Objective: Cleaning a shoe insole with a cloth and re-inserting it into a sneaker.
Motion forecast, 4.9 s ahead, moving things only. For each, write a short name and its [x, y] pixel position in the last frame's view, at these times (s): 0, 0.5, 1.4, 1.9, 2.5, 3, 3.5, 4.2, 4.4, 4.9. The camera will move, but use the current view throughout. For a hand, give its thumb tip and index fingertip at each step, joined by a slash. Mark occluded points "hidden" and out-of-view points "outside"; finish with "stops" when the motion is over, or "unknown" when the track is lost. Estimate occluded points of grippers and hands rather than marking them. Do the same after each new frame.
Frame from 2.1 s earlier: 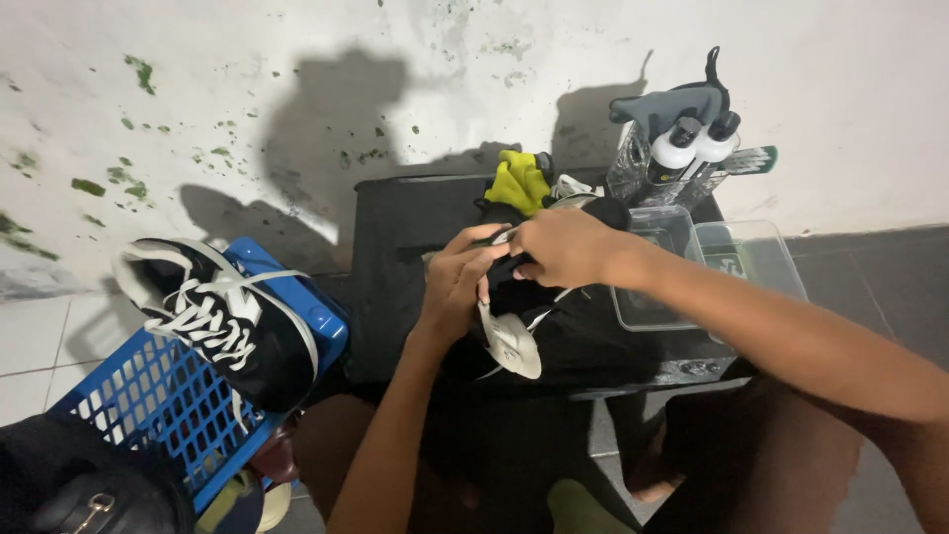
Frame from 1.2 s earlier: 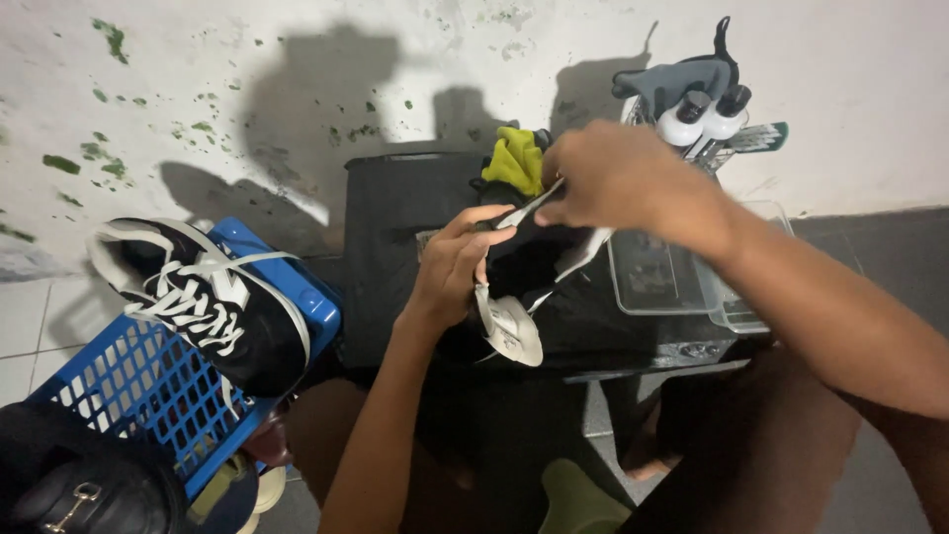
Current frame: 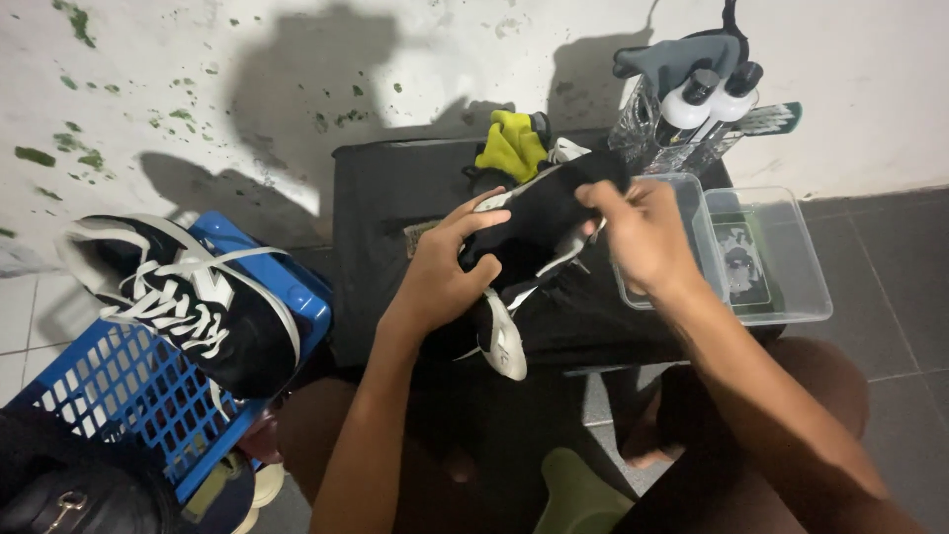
black insole: [546, 215] [550, 223] [538, 242] [538, 241] [534, 241] [531, 246] [538, 234] [558, 213] stops
left hand: [488, 258]/[514, 211] [494, 253]/[507, 223] [497, 253]/[515, 212] [492, 253]/[510, 214] [494, 251]/[513, 208] [489, 227]/[515, 228] [446, 278]/[472, 261] [481, 259]/[481, 239] [505, 256]/[486, 247] [500, 229]/[487, 227]
right hand: [593, 189]/[592, 224] [561, 216]/[587, 217] [575, 213]/[582, 209] [588, 204]/[594, 174] [592, 185]/[597, 161] [572, 210]/[590, 169] [529, 385]/[523, 280] [533, 264]/[547, 247] [536, 261]/[567, 217] [521, 267]/[551, 238]

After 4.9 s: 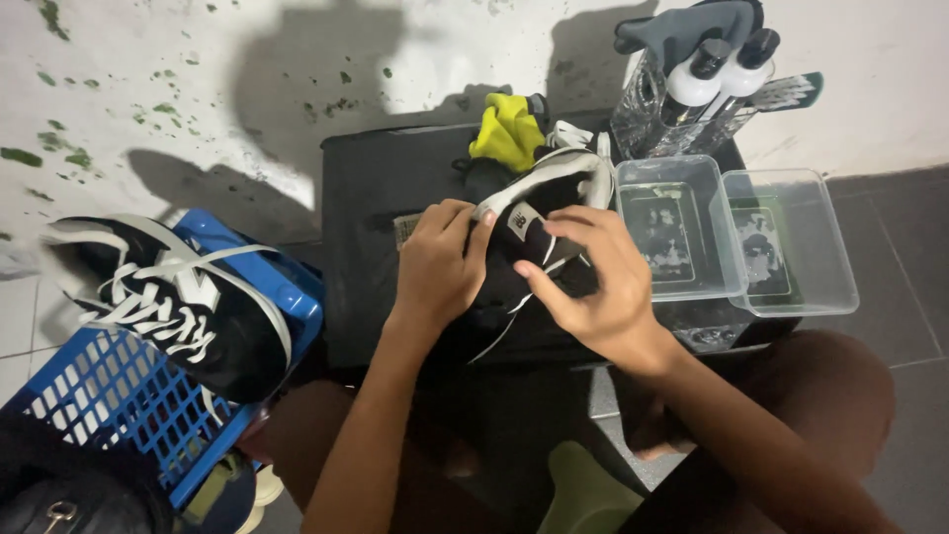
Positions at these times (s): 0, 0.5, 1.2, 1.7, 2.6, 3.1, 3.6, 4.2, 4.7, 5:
black unlaced sneaker: [504, 258] [461, 229] [466, 222] [470, 221] [363, 184] [370, 176] [401, 195] [400, 208] [373, 207] [373, 207]
black insole: [558, 194] [483, 150] [480, 144] [483, 145] [349, 105] [338, 95] [390, 113] [393, 133] hidden hidden
clear plastic container: [676, 230] [667, 226] [646, 234] [627, 239] [613, 237] stops
clear plastic container with green label: [789, 242] [789, 242] [775, 231] [751, 225] [726, 226] stops
wooden brush with yellow and white bristles: [409, 227] hidden hidden hidden hidden [448, 178] [571, 84] [578, 95] [587, 109] [587, 109]
white shoelace: [569, 135] [569, 135] [569, 135] [569, 135] [569, 135] [569, 135] [569, 135] [569, 135] [536, 90] [474, 152]
gray cloth with yellow underside: hidden [547, 218] [547, 218] [547, 218] [522, 182] [507, 214] stops
left hand: [495, 218]/[481, 216] [414, 195]/[420, 207] [415, 190]/[420, 215] [417, 193]/[422, 232] [288, 171]/[321, 204] [282, 176]/[324, 208] [341, 177]/[353, 206] [356, 184]/[357, 204] [498, 184]/[455, 128] [497, 153]/[494, 114]
right hand: [515, 257]/[546, 225] [677, 180]/[716, 163] [700, 211]/[700, 207] [679, 219]/[672, 207] [452, 252]/[431, 204] [438, 202]/[449, 187] [579, 101]/[600, 65] [580, 141]/[562, 129] [538, 64]/[541, 47] [487, 129]/[486, 93]

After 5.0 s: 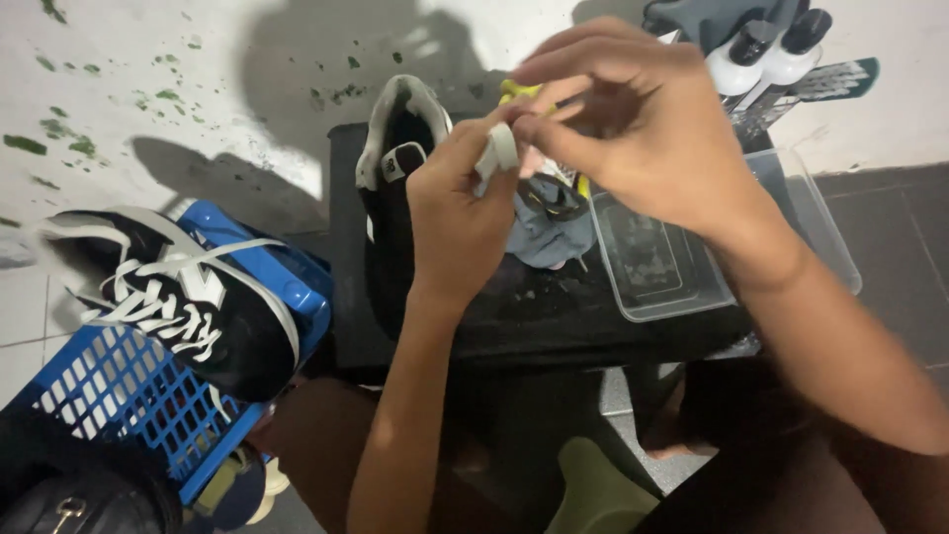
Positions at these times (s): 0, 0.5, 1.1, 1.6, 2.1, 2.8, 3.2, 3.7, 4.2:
white shoelace: [501, 148] [368, 164] [458, 142] [492, 152] [468, 131] [494, 135] [566, 168] [549, 157] [475, 143]
yellow microfiber cloth: [522, 96] [522, 96] [532, 86] [576, 171] [612, 182] [604, 206] [618, 211] [611, 209] [576, 206]
gray cloth with yellow underside: [549, 223] [514, 221] [535, 264] stops
left hand: [525, 149]/[522, 106] [406, 127]/[363, 67] [487, 121]/[470, 74] [526, 152]/[511, 113] [485, 136]/[439, 86] [504, 130]/[473, 73] [518, 206]/[559, 122] [506, 217]/[497, 176] [403, 128]/[385, 98]
right hand: [516, 123]/[517, 83] [547, 255]/[536, 208] [571, 48]/[544, 44] [654, 98]/[640, 170] [614, 153]/[591, 136] [598, 189]/[585, 165] [602, 183]/[589, 161] [599, 186]/[591, 163] [592, 195]/[585, 173]

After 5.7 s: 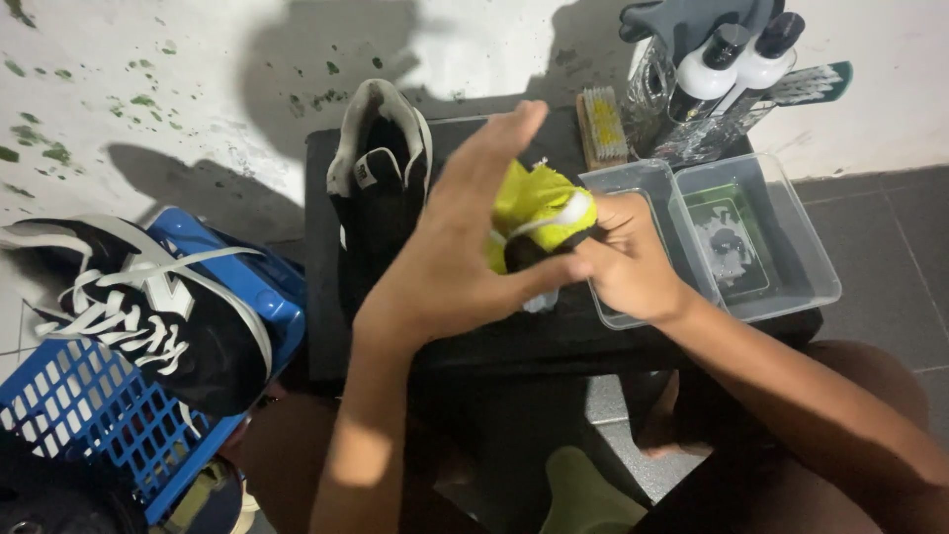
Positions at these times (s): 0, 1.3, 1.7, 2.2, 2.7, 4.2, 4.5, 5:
white shoelace: [552, 220] [580, 174] [572, 149] [564, 169] [560, 191] [572, 198] [571, 188] [480, 165]
yellow microfiber cloth: [540, 208] [538, 205] [535, 196] [543, 184] [536, 175] [505, 165] [499, 164] [555, 202]
left hand: [589, 275]/[538, 113] [571, 216]/[531, 110] [552, 203]/[533, 169] [531, 198]/[532, 160] [524, 184]/[528, 156] [506, 141]/[498, 157] [505, 144]/[493, 156] [556, 217]/[550, 184]
right hand: [558, 246]/[529, 224] [567, 210]/[543, 202] [577, 196]/[549, 179] [572, 194]/[556, 154] [565, 221]/[565, 209] [567, 184]/[596, 258] [571, 186]/[572, 257] [595, 217]/[576, 205]

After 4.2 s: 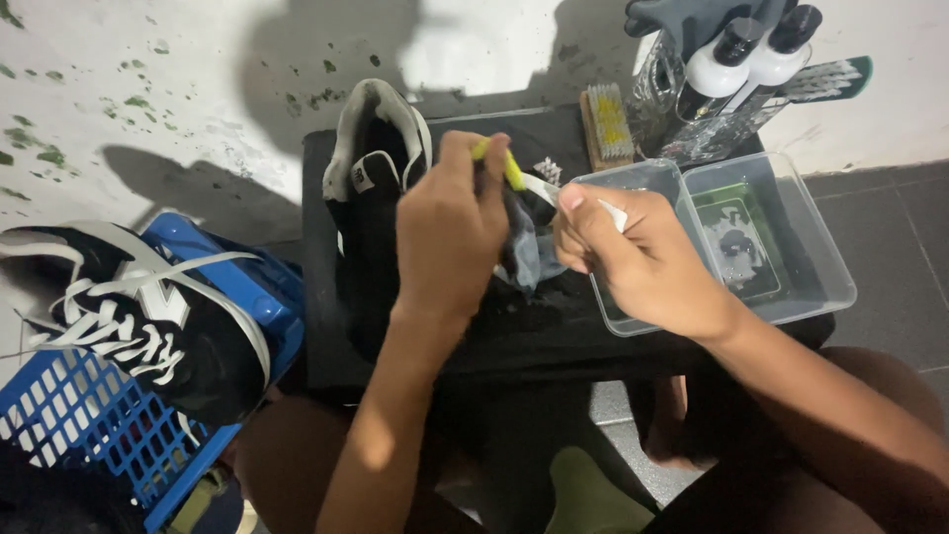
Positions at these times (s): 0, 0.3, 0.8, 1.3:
white shoelace: [571, 200] [569, 189] [476, 165] [572, 205]
yellow microfiber cloth: [501, 166] [495, 165] [554, 204] [528, 182]
left hand: [502, 141]/[494, 158] [501, 144]/[489, 157] [555, 219]/[548, 185] [529, 178]/[521, 171]
right hand: [566, 185]/[596, 262] [569, 188]/[571, 261] [595, 218]/[576, 206] [611, 237]/[615, 268]

